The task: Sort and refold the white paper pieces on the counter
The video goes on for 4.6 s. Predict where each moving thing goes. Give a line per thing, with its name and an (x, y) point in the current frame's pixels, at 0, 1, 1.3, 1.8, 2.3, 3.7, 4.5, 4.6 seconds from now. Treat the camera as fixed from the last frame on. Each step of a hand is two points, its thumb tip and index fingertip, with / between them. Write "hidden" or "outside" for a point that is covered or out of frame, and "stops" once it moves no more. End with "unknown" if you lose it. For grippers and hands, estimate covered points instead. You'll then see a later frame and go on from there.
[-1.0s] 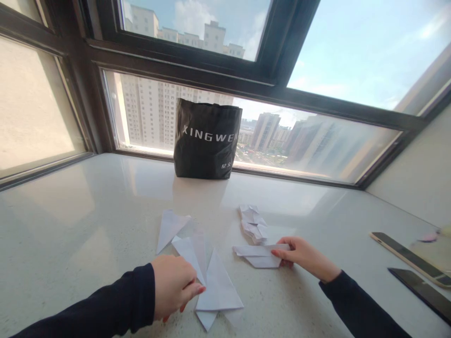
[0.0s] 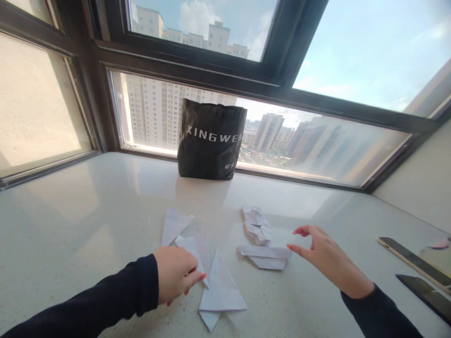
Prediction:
triangular folded white paper: (222, 289) (200, 282) (208, 262) (224, 267) (226, 284) (227, 245) (223, 248) (223, 248)
triangular folded white paper: (193, 250) (206, 245) (221, 238) (205, 244) (209, 267) hidden hidden hidden
triangular folded white paper: (174, 225) (174, 225) (174, 225) (174, 225) (174, 225) (174, 225) (213, 231) (213, 230)
left hand: (203, 270)/(185, 292) (208, 255)/(201, 242) (217, 252)/(217, 243) (208, 235)/(212, 249) (220, 283)/(234, 287) (219, 254)/(218, 225) (210, 238)/(214, 237) (210, 240)/(218, 241)
right hand: (288, 244)/(293, 236) (204, 274)/(214, 278) (217, 260)/(221, 266) (227, 256)/(222, 254) (225, 264)/(220, 268) (229, 245)/(226, 236) (225, 247)/(223, 245) (227, 247)/(224, 246)

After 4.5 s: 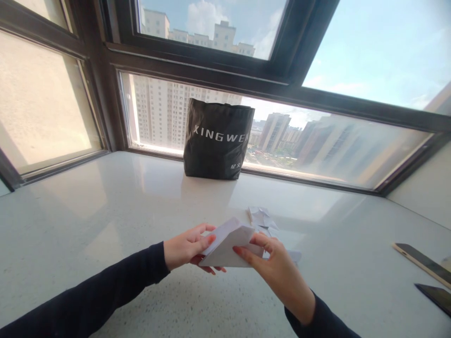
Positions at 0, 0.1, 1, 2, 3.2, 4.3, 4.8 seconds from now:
triangular folded white paper: (233, 249) (233, 249) (235, 248) (270, 311) (300, 307) (300, 303) (300, 303)
left hand: (219, 238)/(222, 238) (220, 241)/(226, 242) (230, 262)/(238, 251) (243, 322)/(247, 303) (239, 302)/(239, 313) (238, 305)/(238, 316) (205, 243)/(215, 230)
right hand: (235, 248)/(232, 246) (236, 248)/(233, 247) (237, 246)/(240, 253) (270, 302)/(267, 304) (300, 299)/(312, 306) (311, 291)/(310, 265) (193, 336)/(193, 280)

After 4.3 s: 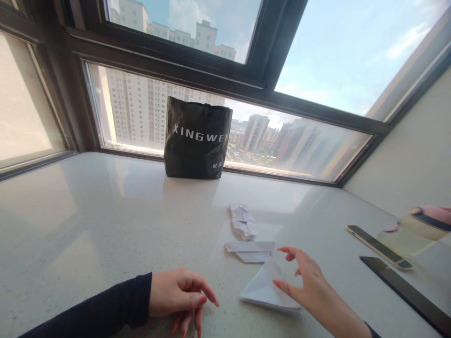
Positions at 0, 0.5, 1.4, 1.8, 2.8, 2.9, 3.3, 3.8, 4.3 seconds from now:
left hand: (214, 299)/(216, 310) (185, 244)/(195, 230) (181, 246)/(188, 230) stops
right hand: (282, 276)/(281, 252) outside/(171, 282) outside/(169, 276) outside/(169, 276) outside/(168, 277) stops

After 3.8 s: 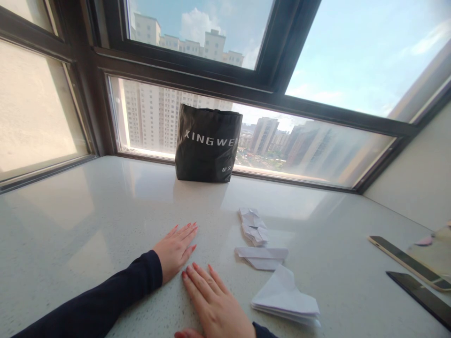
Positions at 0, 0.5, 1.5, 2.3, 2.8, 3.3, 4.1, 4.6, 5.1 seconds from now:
right hand: outside/(181, 278) outside/(181, 278) (176, 335)/(183, 278) (176, 337)/(181, 279) (177, 334)/(182, 278) (242, 252)/(238, 227) (252, 208)/(254, 213) (248, 229)/(251, 227) (263, 214)/(262, 218)

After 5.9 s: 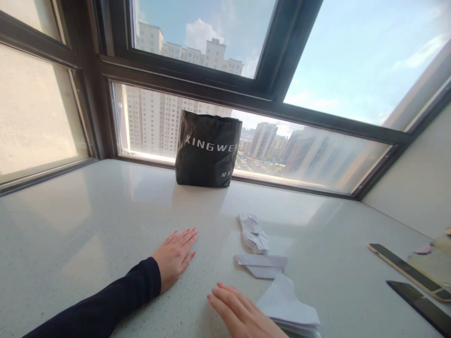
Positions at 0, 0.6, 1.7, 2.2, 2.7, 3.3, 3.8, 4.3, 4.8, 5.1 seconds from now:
long narrow folded white paper: (262, 265) (262, 265) (262, 265) (262, 265) (262, 265) (262, 265) (262, 265) (262, 265) (237, 292) (237, 296)
triangular folded white paper: (287, 304) (287, 304) (287, 304) (287, 304) (287, 304) (287, 304) (287, 304) (279, 292) (203, 228) (195, 236)
small creased white paper bundle: (253, 234) (253, 234) (253, 234) (253, 234) (253, 234) (253, 234) (253, 234) (253, 235) (222, 241) (223, 252)
left hand: (192, 254)/(198, 238) (191, 254)/(197, 237) (191, 253)/(197, 238) (191, 253)/(198, 238) (191, 253)/(197, 238) (191, 253)/(197, 238) (195, 259)/(212, 243) (287, 327)/(292, 319) (187, 242)/(203, 229) (191, 263)/(211, 251)
right hand: (220, 328)/(208, 303) (179, 334)/(187, 275) (181, 331)/(186, 275) unknown

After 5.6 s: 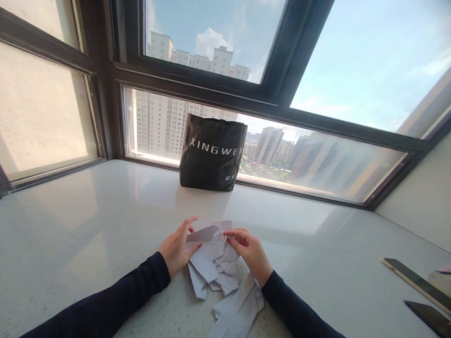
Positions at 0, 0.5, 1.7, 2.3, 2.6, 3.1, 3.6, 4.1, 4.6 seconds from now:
long narrow folded white paper: (237, 305) (237, 305) (237, 305) (231, 251) (219, 251) (220, 259) (216, 259) (211, 263) (212, 244)
triangular folded white paper: (207, 235) (198, 236) (208, 239) (197, 242) (197, 243) (201, 251) (199, 251) (201, 257) (200, 239)
small creased white paper bundle: (225, 263) (229, 243) (253, 299) (257, 260) (232, 250) (227, 242) (223, 237) hidden hidden
left hand: (197, 243)/(198, 220) (184, 231)/(191, 216) (193, 227)/(195, 218) (186, 231)/(194, 224) (187, 229)/(194, 220) (204, 262)/(203, 227) (185, 247)/(198, 224) (191, 241)/(196, 228) (190, 230)/(189, 218)
right hand: (229, 238)/(224, 234) (240, 230)/(237, 224) (253, 308)/(243, 274) (255, 250)/(250, 261) (244, 238)/(243, 232) (226, 248)/(228, 229) (234, 237)/(235, 223) (215, 310)/(207, 252) (233, 250)/(225, 252)

